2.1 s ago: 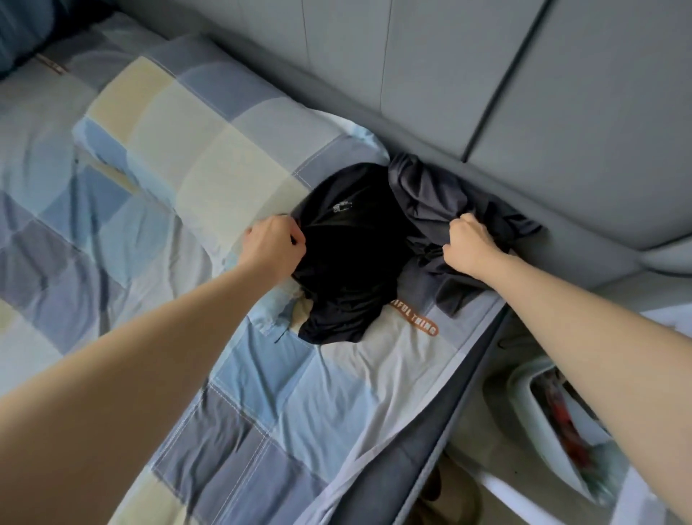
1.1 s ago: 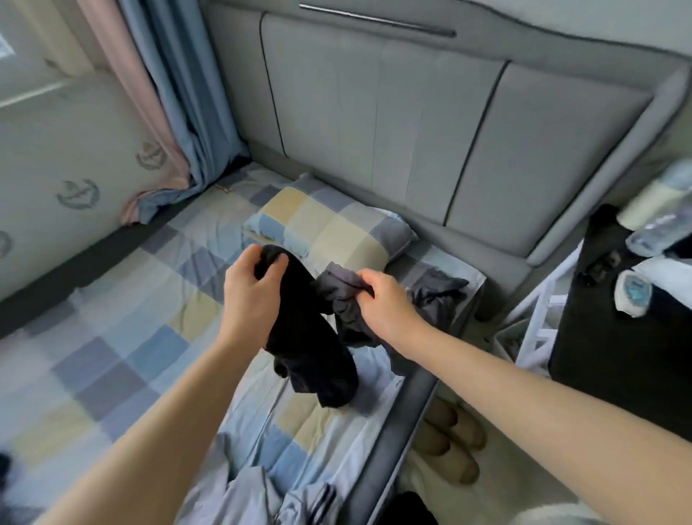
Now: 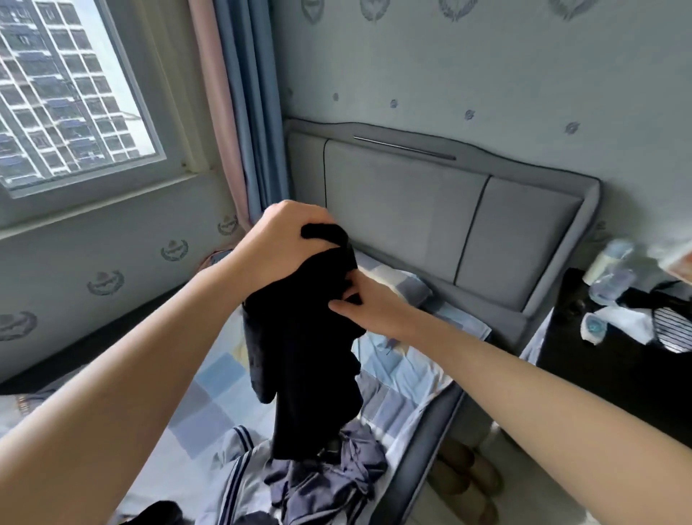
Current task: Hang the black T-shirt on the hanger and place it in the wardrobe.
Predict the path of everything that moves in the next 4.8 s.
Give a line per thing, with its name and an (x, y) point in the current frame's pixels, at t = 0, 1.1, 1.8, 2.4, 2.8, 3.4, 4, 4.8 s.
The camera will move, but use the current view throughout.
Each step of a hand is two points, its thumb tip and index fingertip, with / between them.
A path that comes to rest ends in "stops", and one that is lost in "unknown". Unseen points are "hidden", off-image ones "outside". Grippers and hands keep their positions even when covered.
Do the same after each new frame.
black T-shirt: (306, 352) outside hidden hidden hidden hidden hidden hidden
left hand: (334, 241)/(339, 239) outside unknown

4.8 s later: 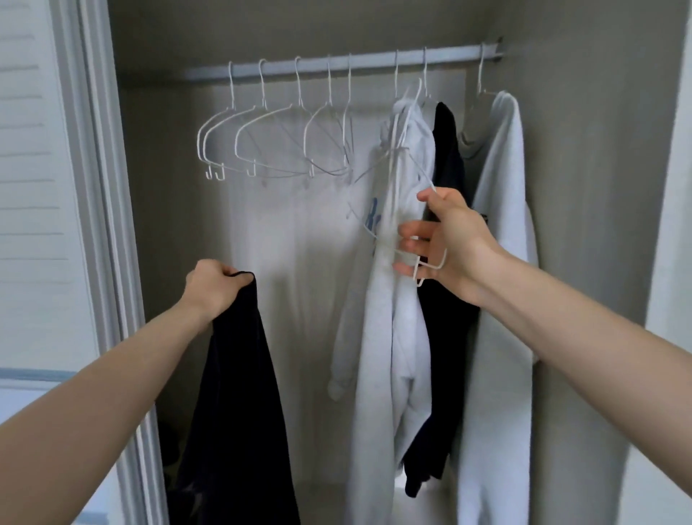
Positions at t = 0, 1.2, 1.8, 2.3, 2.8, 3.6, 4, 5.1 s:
black T-shirt: (238, 417) (242, 446) (308, 428) (306, 437) (287, 440) (349, 430) (348, 426) (320, 378)
white wire hanger: (398, 206) (370, 303) (338, 317) (358, 317) (289, 308) (343, 286) (331, 265) (328, 165)
left hand: (249, 272)/(245, 287) (241, 293)/(233, 303) (281, 260)/(289, 264) (315, 268)/(316, 281) (239, 258)/(246, 269) (212, 302)/(212, 320) (196, 271)/(217, 279) (371, 308)/(321, 220)
right hand: (426, 198)/(418, 202) (457, 292)/(442, 311) (412, 320)/(389, 324) (350, 365)/(344, 319) (381, 422)/(387, 421) (433, 296)/(434, 308) (440, 278)/(423, 273) (318, 177)/(315, 177)

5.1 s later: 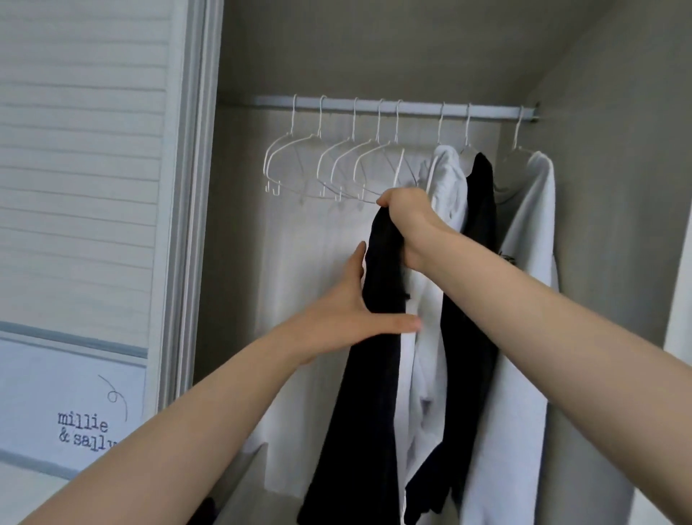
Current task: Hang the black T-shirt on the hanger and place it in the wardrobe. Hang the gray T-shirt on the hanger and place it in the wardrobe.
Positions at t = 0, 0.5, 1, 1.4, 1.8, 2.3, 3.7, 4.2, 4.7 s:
black T-shirt: (365, 379) (348, 320) (384, 252) (397, 250) (390, 276) (421, 415) stops
white wire hanger: (395, 200) (406, 158) (422, 130) (419, 152) (419, 156) (428, 166) hidden hidden hidden
left hand: (418, 324)/(373, 243) (332, 299)/(331, 307) (381, 250)/(382, 250) (394, 265)/(398, 254) (388, 284)/(391, 278) (338, 360)/(344, 338) unknown
right hand: (378, 206)/(376, 207) (397, 160)/(399, 172) (412, 140)/(411, 143) (426, 151)/(423, 159) (425, 166)/(431, 175) (368, 300)/(368, 272) unknown

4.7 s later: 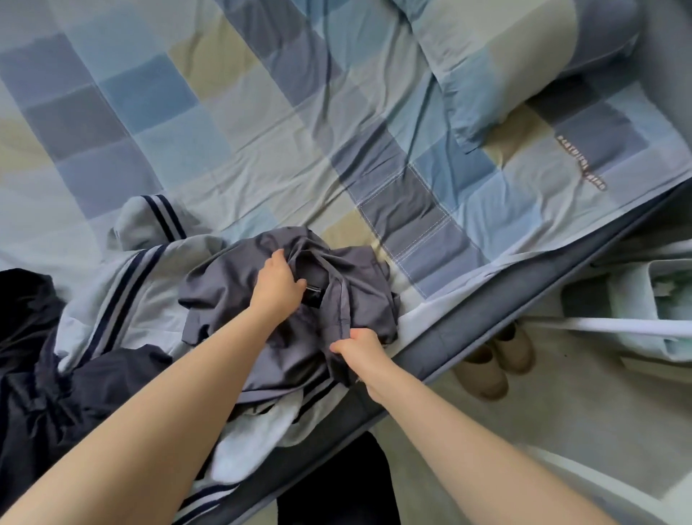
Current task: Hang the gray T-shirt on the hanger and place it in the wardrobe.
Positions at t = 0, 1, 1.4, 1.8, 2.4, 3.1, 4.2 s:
left hand: (301, 279)/(280, 254) outside unknown

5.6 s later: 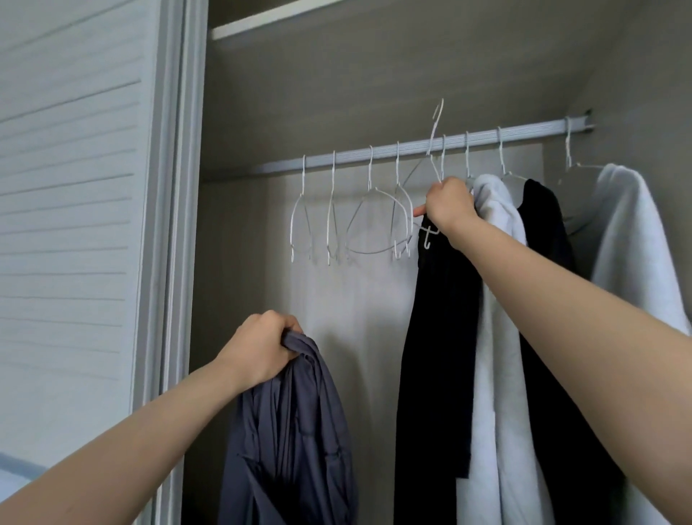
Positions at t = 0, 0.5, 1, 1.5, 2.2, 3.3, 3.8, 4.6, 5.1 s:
gray T-shirt: (290, 438) (303, 506) outside outside outside outside outside outside outside
white wire hanger: (424, 195) (442, 253) (475, 437) (518, 497) outside (436, 456) (295, 518) (330, 500) (311, 501)
left hand: (290, 345)/(297, 348) (303, 383)/(304, 381) (281, 451)/(283, 436) (261, 460)/(264, 451) (329, 415)/(346, 404) (358, 402)/(344, 409) (214, 444)/(194, 467) (271, 482)/(264, 521) (256, 476)/(265, 487)
right hand: (441, 191)/(431, 195) (447, 240)/(445, 253) (497, 393)/(482, 418) (643, 444)/(612, 488) (545, 515)/outside outside outside (446, 491)/(434, 458) (455, 486)/(455, 506)

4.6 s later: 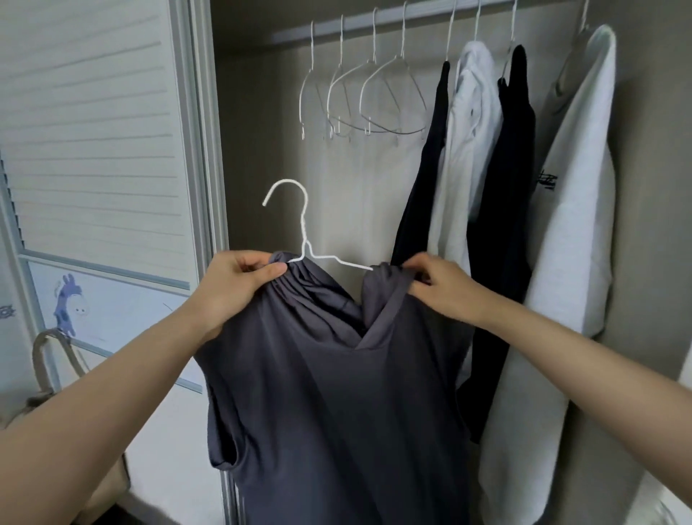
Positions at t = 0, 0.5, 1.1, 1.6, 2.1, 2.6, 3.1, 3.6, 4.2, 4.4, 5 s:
gray T-shirt: (335, 395) (323, 387) (336, 390) (324, 381) (319, 372) (344, 342) (365, 283) (371, 222) (404, 168) (402, 172) (372, 205)
white wire hanger: (319, 271) (306, 264) (354, 263) (327, 260) (318, 276) (341, 217) (381, 132) (420, 51) (421, 37) (415, 50) (401, 53)
left hand: (285, 264)/(281, 279) (275, 258)/(281, 262) (256, 257)/(231, 298) (254, 245)/(229, 280) (246, 262)/(225, 290) (303, 253)/(303, 224) (408, 299)/(371, 187) (354, 231)/(353, 244) (399, 210)/(393, 187) (388, 226)/(389, 195) (363, 249)/(365, 237)
right hand: (396, 282)/(394, 268) (398, 273)/(399, 287) (409, 264)/(410, 279) (434, 290)/(427, 271) (399, 305)/(393, 311) (397, 233)/(391, 245) (390, 144)/(382, 147) (408, 60)/(407, 65) (412, 41)/(415, 44) (413, 62)/(408, 69) (393, 94)/(410, 58)

